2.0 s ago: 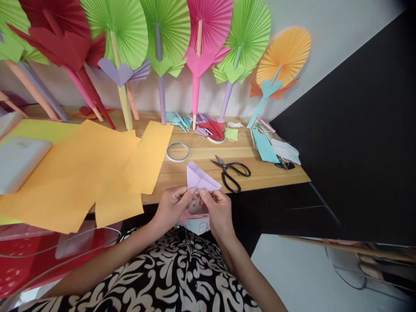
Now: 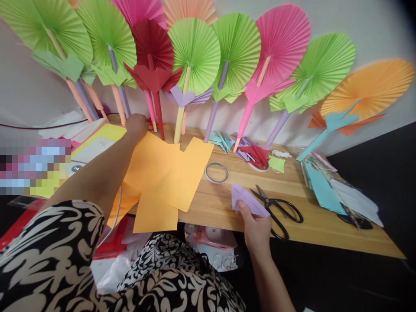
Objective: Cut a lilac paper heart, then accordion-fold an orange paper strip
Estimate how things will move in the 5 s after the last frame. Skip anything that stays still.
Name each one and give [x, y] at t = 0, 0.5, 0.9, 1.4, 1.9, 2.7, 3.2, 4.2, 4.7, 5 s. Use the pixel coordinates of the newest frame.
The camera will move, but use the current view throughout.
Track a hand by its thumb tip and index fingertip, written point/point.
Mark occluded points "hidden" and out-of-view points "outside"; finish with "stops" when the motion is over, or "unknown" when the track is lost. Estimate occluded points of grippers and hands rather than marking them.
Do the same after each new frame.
folded lilac paper: [247, 202] [249, 202] [263, 201] [264, 203] [255, 208] [254, 223] [236, 195] [245, 207] [250, 214] [272, 216]
small red paper heart: hidden [149, 110] [265, 145] [255, 176] stops
left hand: [148, 124]/[147, 125] [149, 119]/[144, 124] [261, 149]/[258, 149] [248, 212]/[244, 198] [247, 215]/[235, 222] [240, 222]/[230, 228] [239, 210]/[228, 218] [241, 215]/[226, 224] [244, 229]/[234, 238] [222, 251]/[221, 256]
right hand: [238, 201]/[238, 204] [241, 202]/[239, 203] [256, 202]/[255, 197] [259, 203]/[256, 195] [279, 206]/[272, 204] [254, 195]/[252, 173] [242, 211]/[241, 218] [252, 216]/[244, 215] [245, 213]/[245, 209] [265, 213]/[267, 208]

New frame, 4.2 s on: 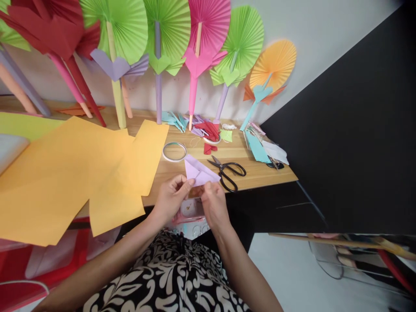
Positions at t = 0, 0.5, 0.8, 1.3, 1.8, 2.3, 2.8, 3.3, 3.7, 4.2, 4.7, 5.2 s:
folded lilac paper: [199, 172] [204, 177] [220, 174] [210, 178] [199, 182] [190, 164] [187, 124] [186, 133] [186, 138] [195, 138] [177, 121] [175, 123]
thin white tape roll: [174, 152] [174, 152] [174, 152] [174, 152] [174, 152] [174, 152] [174, 152] [174, 152] [174, 152] [174, 152] [173, 148] [231, 146]
left hand: [196, 180]/[186, 193] [200, 191]/[194, 201] [184, 214]/[184, 219] [126, 215]/[143, 200] [137, 223]/[150, 197] [186, 183]/[186, 191] [189, 134]/[179, 143] [189, 143]/[180, 151] [189, 148]/[178, 153] [189, 143]/[179, 152] [173, 124]/[168, 133] [171, 126]/[167, 132]
right hand: [204, 177]/[200, 180] [200, 177]/[200, 175] [214, 172]/[217, 168] [204, 179]/[208, 176] [193, 182]/[193, 184] [183, 166]/[181, 165] [215, 126]/[211, 124] [188, 143]/[190, 146] [197, 142]/[199, 150] [189, 143]/[191, 142] [173, 159]/[172, 155] [230, 156]/[229, 159]

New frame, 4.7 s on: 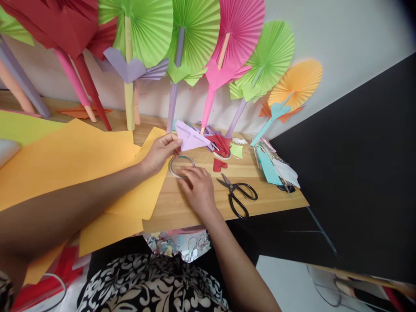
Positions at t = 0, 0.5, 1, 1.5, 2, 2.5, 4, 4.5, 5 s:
folded lilac paper: [190, 138] [187, 138] [191, 144] [194, 148] [200, 154] [197, 158] [195, 159] stops
black-handled scissors: [237, 192] [237, 192] [235, 193] [235, 177] [220, 166] [217, 169] [220, 194] [219, 198] [216, 199]
thin white tape roll: [182, 166] [245, 169] [246, 176] stops
left hand: [186, 141]/[179, 148] [183, 142]/[177, 147] [187, 146]/[179, 149] [191, 146]/[181, 154] [196, 156]/[187, 162] [198, 163]/[192, 166] [199, 163]/[191, 170] [200, 165]/[190, 172] [201, 166]/[194, 172]
right hand: [181, 177]/[179, 172] [242, 177]/[241, 180] [237, 200]/[236, 191] [246, 177]/[233, 170] [205, 162]/[216, 152] [203, 166]/[212, 156] [216, 188]/[211, 179] [214, 193]/[210, 182] [210, 193]/[205, 183]

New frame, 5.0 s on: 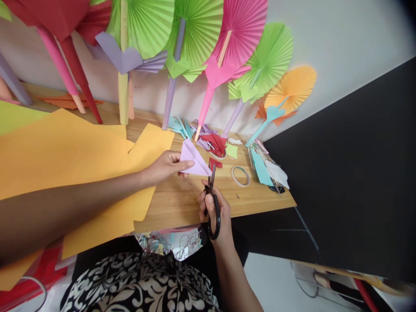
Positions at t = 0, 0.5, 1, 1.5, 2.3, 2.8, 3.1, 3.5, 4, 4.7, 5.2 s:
folded lilac paper: [193, 160] [193, 161] [193, 161] [193, 164] [197, 174] [196, 182] [193, 185] [192, 194] [191, 196] [189, 198] [188, 200]
black-handled scissors: [211, 198] [211, 198] [212, 199] [211, 204] [223, 200] [211, 201] [208, 202] [213, 210] [211, 210] [211, 211] [212, 213]
left hand: [197, 165]/[189, 170] [197, 166]/[189, 172] [198, 167]/[188, 173] [200, 170]/[189, 176] [200, 179]/[191, 184] [202, 175]/[189, 181] [200, 173]/[187, 181] [200, 182]/[188, 188] [200, 184]/[185, 189] [200, 186]/[182, 188] [200, 190]/[182, 191]
right hand: [205, 192]/[200, 182] [205, 192]/[199, 182] [206, 193]/[199, 183] [206, 198]/[201, 187] [216, 197]/[215, 185] [195, 197]/[204, 185] [197, 200]/[200, 191] [205, 207]/[200, 206] [203, 205]/[203, 215] [203, 208]/[199, 212] [202, 213]/[196, 205]

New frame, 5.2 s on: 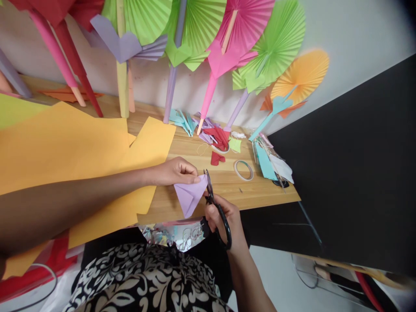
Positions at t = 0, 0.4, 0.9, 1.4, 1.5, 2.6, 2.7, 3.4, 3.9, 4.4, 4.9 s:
folded lilac paper: [190, 193] [188, 194] [196, 176] [200, 171] [201, 172] [200, 161] [200, 161] [200, 161] [200, 163] [200, 165] [201, 167]
black-handled scissors: [214, 206] [214, 206] [225, 199] [218, 192] [220, 190] [223, 200] [223, 201] [221, 202] [222, 202] [223, 206] [222, 207]
left hand: [203, 183]/[185, 184] [202, 184]/[185, 185] [203, 163]/[189, 172] [204, 159]/[190, 170] [204, 163]/[192, 173] [202, 166]/[192, 171] [202, 167]/[192, 171] [201, 166]/[191, 171] [203, 170]/[194, 173] [205, 172]/[197, 175] [203, 173]/[193, 177]
right hand: [205, 206]/[199, 199] [203, 206]/[201, 199] [217, 196]/[213, 186] [201, 190]/[209, 177] [205, 186]/[211, 176] [219, 193]/[209, 185] [218, 193]/[208, 185] [216, 196]/[207, 187] [216, 196]/[208, 186] [218, 199]/[209, 189] [216, 201]/[207, 190]

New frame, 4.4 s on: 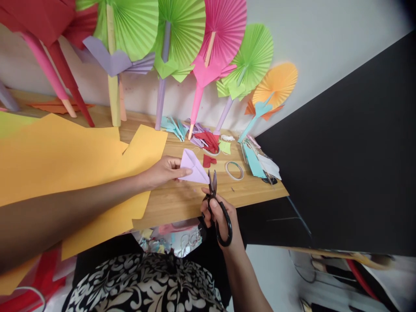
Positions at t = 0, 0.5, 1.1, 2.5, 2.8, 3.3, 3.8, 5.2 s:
folded lilac paper: [192, 167] [193, 169] [192, 169] [192, 169] [192, 169] [189, 161] [188, 158] [209, 167]
black-handled scissors: [215, 205] [214, 206] [213, 205] [214, 207] [214, 207] [230, 198] [223, 186] [232, 192]
left hand: [196, 174]/[189, 177] [195, 174]/[186, 179] [196, 175]/[186, 179] [195, 176]/[187, 180] [194, 176]/[187, 179] [190, 164]/[180, 171] [190, 161]/[178, 170] [205, 163]/[193, 169]
right hand: [210, 198]/[202, 189] [209, 200]/[200, 191] [207, 199]/[199, 191] [207, 200]/[199, 194] [206, 201]/[198, 196] [227, 193]/[218, 186] [219, 193]/[220, 175] [210, 167]/[211, 150]

